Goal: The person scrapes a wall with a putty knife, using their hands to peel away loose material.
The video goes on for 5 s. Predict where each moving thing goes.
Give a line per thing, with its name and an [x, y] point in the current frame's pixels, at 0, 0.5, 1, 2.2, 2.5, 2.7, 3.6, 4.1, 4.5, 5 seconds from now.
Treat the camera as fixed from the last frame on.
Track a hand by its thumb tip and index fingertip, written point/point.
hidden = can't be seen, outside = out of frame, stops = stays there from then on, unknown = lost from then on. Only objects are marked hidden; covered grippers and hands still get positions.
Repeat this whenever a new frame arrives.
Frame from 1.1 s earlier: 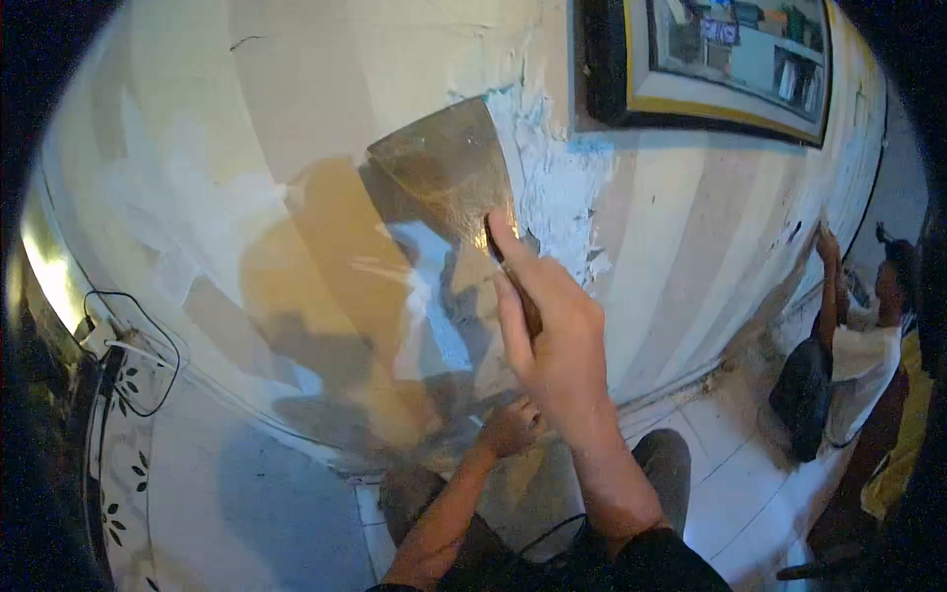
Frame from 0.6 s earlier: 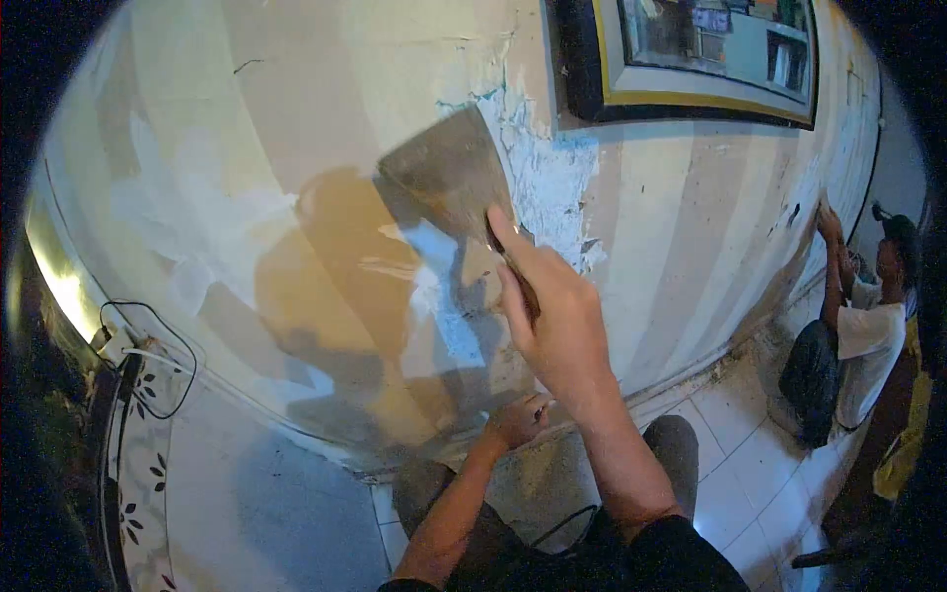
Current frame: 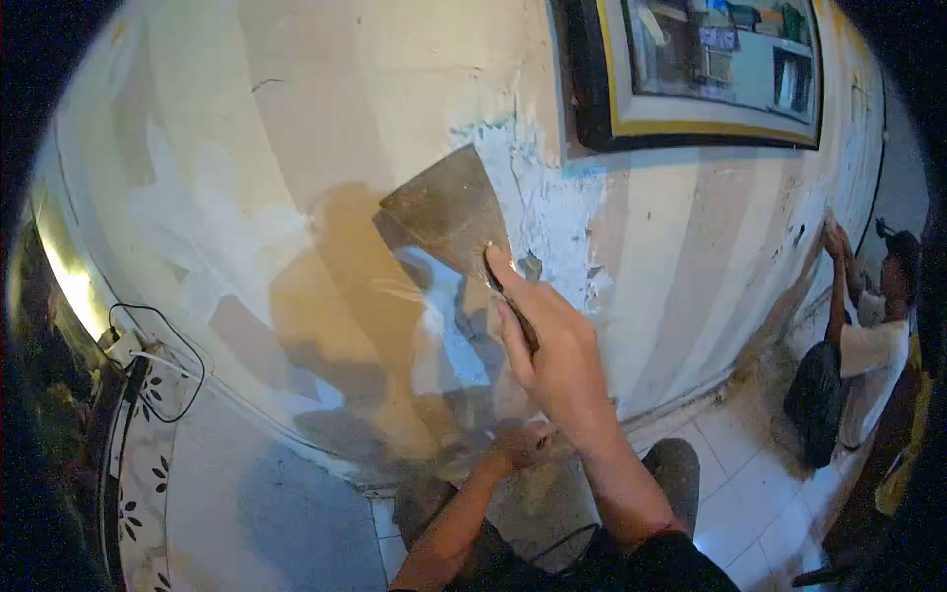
wide metal putty knife: [465, 232] [501, 235] [560, 205] [524, 182] [527, 188] [523, 180] [533, 189] [532, 199] [520, 178] [533, 205]
left hand: [547, 446]/[554, 430] [546, 445]/[553, 432] [544, 449]/[552, 436] [549, 456]/[554, 444] [547, 460]/[554, 445] [547, 456]/[555, 443] [542, 461]/[551, 445] [538, 468]/[550, 449] [535, 463]/[540, 450] [528, 473]/[529, 461]
right hand: [510, 302]/[500, 245] [535, 326]/[536, 276] [569, 290]/[555, 260] [549, 260]/[535, 259] [546, 262]/[533, 260] [544, 258]/[531, 256] [551, 266]/[540, 266] [548, 262]/[535, 260] [534, 256]/[523, 254] [548, 271]/[537, 272]

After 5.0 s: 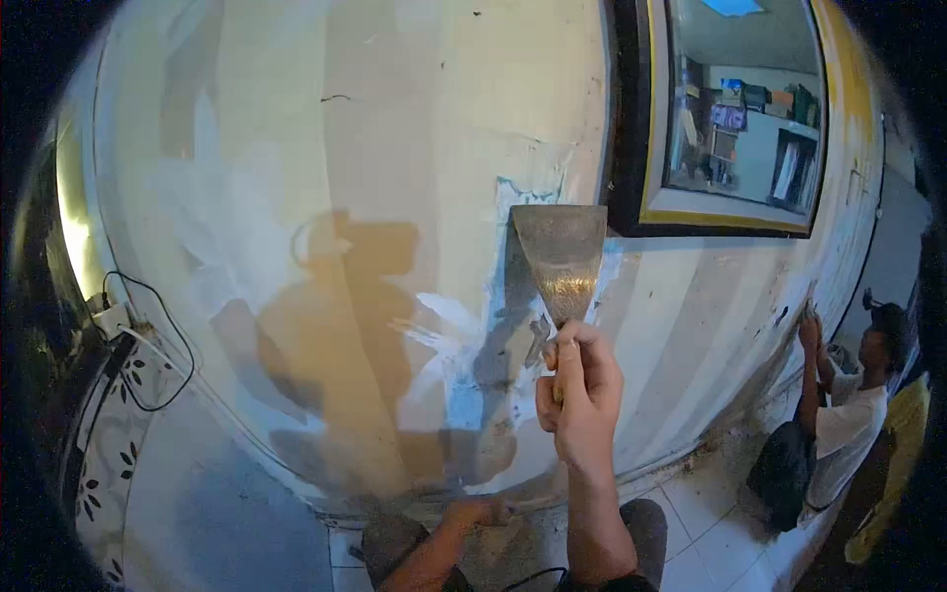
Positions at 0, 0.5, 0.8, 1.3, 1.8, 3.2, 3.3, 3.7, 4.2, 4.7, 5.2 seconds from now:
wide metal putty knife: [564, 275] [576, 265] [574, 271] [580, 224] [539, 266] [521, 276] [524, 279] [528, 249] [528, 249] [523, 249] [511, 261]
left hand: [497, 523]/[498, 512] [502, 532]/[499, 522] [505, 518]/[498, 510] [514, 521]/[503, 516] [510, 525]/[504, 514] [533, 335]/[554, 310] [535, 336]/[554, 311] [543, 324]/[555, 299] [539, 320]/[558, 293] [534, 320]/[546, 290] [521, 325]/[534, 293]
right hand: [568, 336]/[557, 335] [582, 334]/[570, 330] [576, 331]/[566, 327] [576, 308]/[567, 304] [562, 333]/[550, 332] [564, 360]/[557, 352] [564, 362]/[560, 351] [571, 344]/[566, 339] [571, 341]/[567, 336] [559, 338]/[556, 334] [544, 350]/[544, 345]

